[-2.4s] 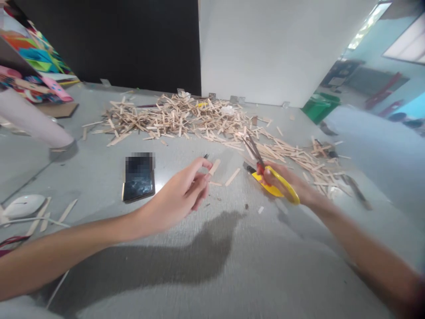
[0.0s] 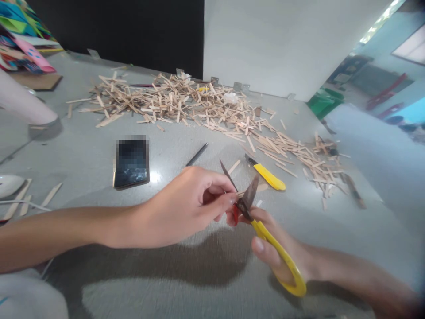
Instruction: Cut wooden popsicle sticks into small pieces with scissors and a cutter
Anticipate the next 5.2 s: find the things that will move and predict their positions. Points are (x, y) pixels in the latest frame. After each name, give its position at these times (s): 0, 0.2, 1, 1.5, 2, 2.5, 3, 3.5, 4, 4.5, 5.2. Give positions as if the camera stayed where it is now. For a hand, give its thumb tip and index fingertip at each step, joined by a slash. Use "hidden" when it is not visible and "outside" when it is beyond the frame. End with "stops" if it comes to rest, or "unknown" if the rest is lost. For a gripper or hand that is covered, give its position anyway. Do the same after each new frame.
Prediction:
left hand: (244, 198)/(237, 218) (243, 199)/(237, 218) (240, 198)/(235, 221) (239, 199)/(238, 218) (242, 190)/(240, 209) (247, 194)/(244, 212) (244, 198)/(241, 215) (240, 200)/(241, 219) (240, 199)/(238, 219) (241, 199)/(235, 216) (241, 196)/(238, 211)
right hand: (252, 247)/(228, 224) (252, 247)/(229, 226) (233, 229)/(239, 236) (237, 223)/(240, 239) (245, 230)/(232, 223) (247, 234)/(235, 226) (254, 241)/(231, 227) (239, 226)/(240, 238) (238, 227)/(240, 242) (237, 225)/(243, 242) (242, 229)/(238, 240)

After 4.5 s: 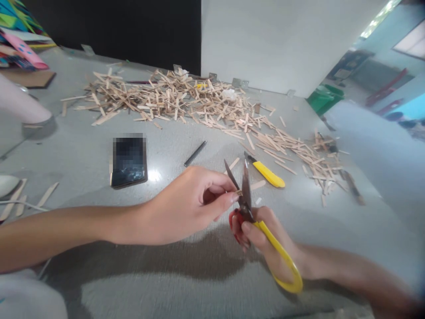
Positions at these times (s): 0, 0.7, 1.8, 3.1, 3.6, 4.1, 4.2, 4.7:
yellow and red handled scissors: (252, 221) (251, 219) (252, 217) (250, 220) (258, 221) (256, 221) (257, 220) (263, 218)
short wooden popsicle stick: (240, 192) (241, 190) (240, 192) (240, 196) (246, 188) (245, 190) (246, 179) (232, 149)
left hand: (240, 197)/(234, 215) (240, 195)/(237, 209) (239, 198)/(238, 214) (244, 203)/(242, 217) (249, 190)/(241, 212) (244, 194)/(242, 212) (240, 185)/(236, 202) (216, 163)/(215, 186)
right hand: (237, 224)/(243, 240) (241, 227)/(238, 238) (241, 231)/(231, 223) (238, 225)/(240, 237) (249, 240)/(237, 228) (249, 239)/(234, 226) (248, 234)/(235, 225) (246, 225)/(260, 238)

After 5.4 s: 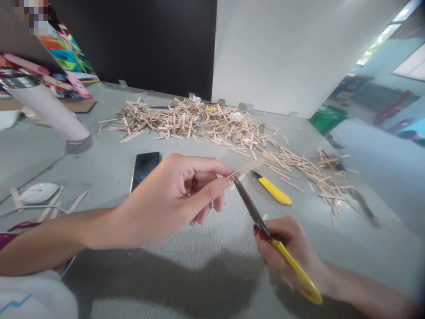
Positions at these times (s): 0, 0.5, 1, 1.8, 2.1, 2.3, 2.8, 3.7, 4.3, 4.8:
short wooden popsicle stick: (246, 169) (246, 171) (246, 169) (242, 169) (242, 168) (242, 168) (242, 169) (241, 168) (234, 173) (236, 171)
left hand: (232, 182)/(235, 194) (233, 183)/(239, 187) (234, 185)/(239, 185) (231, 181)/(236, 189) (231, 182)/(239, 183) (231, 183)/(239, 184) (230, 181)/(238, 184) (232, 183)/(238, 184) (220, 187)/(224, 192) (226, 184)/(229, 188)
right hand: (249, 241)/(272, 256) (249, 244)/(261, 256) (249, 238)/(267, 260) (247, 241)/(259, 257) (248, 236)/(262, 255) (247, 237)/(265, 256) (247, 236)/(267, 255) (247, 236)/(270, 256) (244, 240)/(273, 262) (252, 238)/(265, 260)

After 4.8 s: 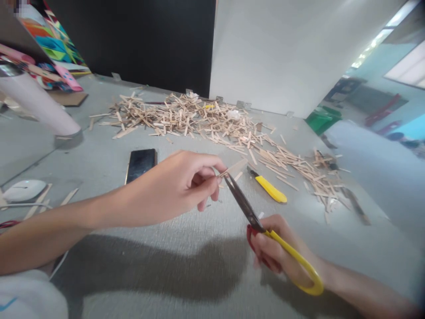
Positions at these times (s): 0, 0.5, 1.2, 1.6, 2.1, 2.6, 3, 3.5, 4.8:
short wooden popsicle stick: (234, 168) (234, 170) (230, 164) (230, 163) (234, 170) (234, 171) (233, 171) (227, 178) (228, 161)
left hand: (224, 182)/(227, 186) (220, 187)/(226, 191) (223, 177)/(222, 182) (221, 179)/(229, 179) (220, 182)/(228, 184) (222, 183)/(229, 185) (222, 186)/(228, 190) (208, 186)/(219, 189) (230, 182)/(230, 179)
right hand: (249, 236)/(261, 257) (240, 244)/(266, 257) (239, 239)/(265, 256) (243, 233)/(262, 256) (240, 241)/(263, 256) (240, 241)/(263, 255) (239, 238)/(268, 254) (239, 245)/(269, 257) (257, 235)/(266, 263)

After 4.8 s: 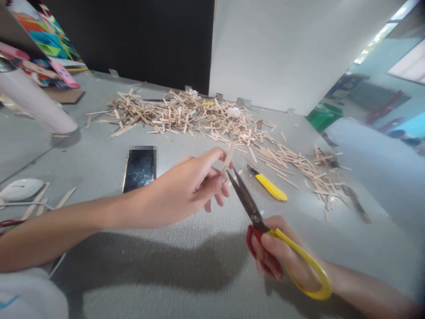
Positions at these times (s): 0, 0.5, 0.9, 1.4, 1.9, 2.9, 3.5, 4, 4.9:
left hand: (230, 180)/(230, 177) (225, 182)/(231, 177) (221, 184)/(227, 185) (223, 184)/(230, 183) (227, 189)/(235, 181) (224, 189)/(235, 176) (220, 187)/(230, 176) (234, 177)/(235, 176) (230, 187)/(237, 178)
right hand: (257, 234)/(266, 262) (254, 234)/(264, 259) (255, 225)/(266, 266) (250, 223)/(264, 265) (242, 235)/(259, 263) (238, 226)/(260, 262) (242, 220)/(276, 265) (255, 226)/(266, 256) (244, 224)/(264, 258)

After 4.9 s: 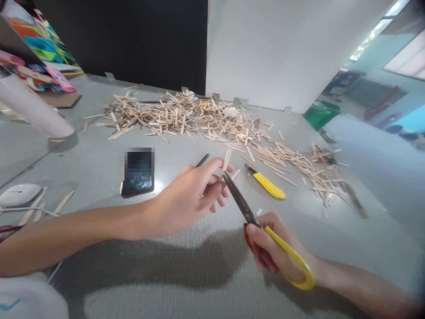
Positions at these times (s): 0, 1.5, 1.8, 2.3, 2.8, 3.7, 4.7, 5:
yellow and red handled scissors: (257, 226) (257, 225) (255, 223) (252, 217) (255, 213) (239, 202) (233, 208) (228, 212)
short wooden popsicle stick: (226, 162) (224, 158) (224, 156) (226, 155) (226, 154) (213, 137) (227, 154) (226, 157)
left hand: (226, 186)/(233, 177) (223, 173)/(229, 173) (224, 174)/(230, 174) (220, 179)/(229, 174) (216, 175)/(220, 176) (212, 149)/(214, 155) (220, 170)/(227, 173) (216, 168)/(225, 175)
right hand: (240, 223)/(262, 255) (235, 226)/(261, 248) (235, 229)/(260, 244) (233, 215)/(258, 241) (240, 213)/(271, 262) (226, 206)/(248, 226) (220, 211)/(247, 217) (217, 217)/(237, 225)

